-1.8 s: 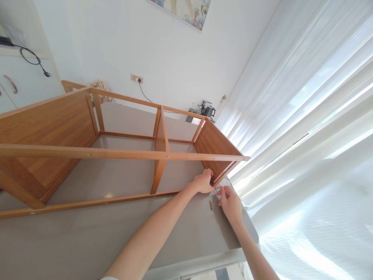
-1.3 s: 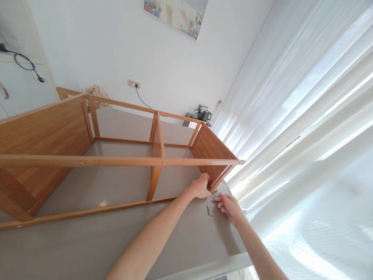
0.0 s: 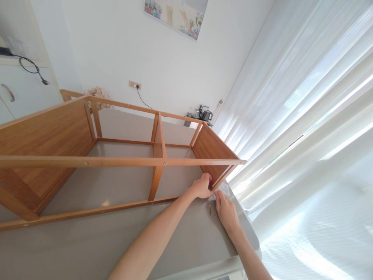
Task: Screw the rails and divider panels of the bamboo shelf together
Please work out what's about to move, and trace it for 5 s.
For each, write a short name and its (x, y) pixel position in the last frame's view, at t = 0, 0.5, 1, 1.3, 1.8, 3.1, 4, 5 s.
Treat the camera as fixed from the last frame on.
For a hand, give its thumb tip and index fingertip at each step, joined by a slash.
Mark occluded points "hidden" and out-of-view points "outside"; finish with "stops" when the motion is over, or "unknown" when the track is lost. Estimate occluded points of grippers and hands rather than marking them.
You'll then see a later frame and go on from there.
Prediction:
right hand: (216, 195)/(214, 200) (220, 192)/(219, 198) (221, 192)/(219, 198) (223, 191)/(222, 199) (220, 193)/(218, 198) (219, 195)/(216, 198) (221, 192)/(220, 198) (218, 194)/(216, 200)

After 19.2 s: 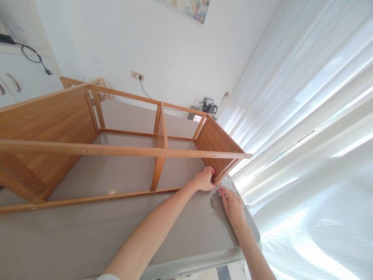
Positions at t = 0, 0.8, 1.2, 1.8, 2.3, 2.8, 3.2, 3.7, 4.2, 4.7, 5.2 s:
right hand: (222, 192)/(217, 192) (220, 193)/(216, 193) (221, 195)/(214, 190) (221, 190)/(217, 187) (220, 188)/(219, 189) (221, 188)/(220, 192) (221, 188)/(220, 192) (219, 190)/(218, 189) (221, 187)/(220, 190) (221, 186)/(220, 189) (224, 186)/(225, 185)

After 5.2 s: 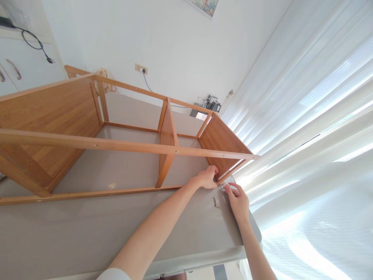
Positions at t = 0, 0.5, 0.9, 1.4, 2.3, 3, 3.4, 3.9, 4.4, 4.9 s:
right hand: (228, 186)/(228, 185) (226, 187)/(228, 185) (226, 187)/(227, 185) (225, 187)/(224, 189) (224, 186)/(224, 189) (224, 189)/(222, 188) (225, 189)/(221, 188) (224, 191)/(218, 190) (224, 192)/(218, 189) (227, 184)/(226, 187)

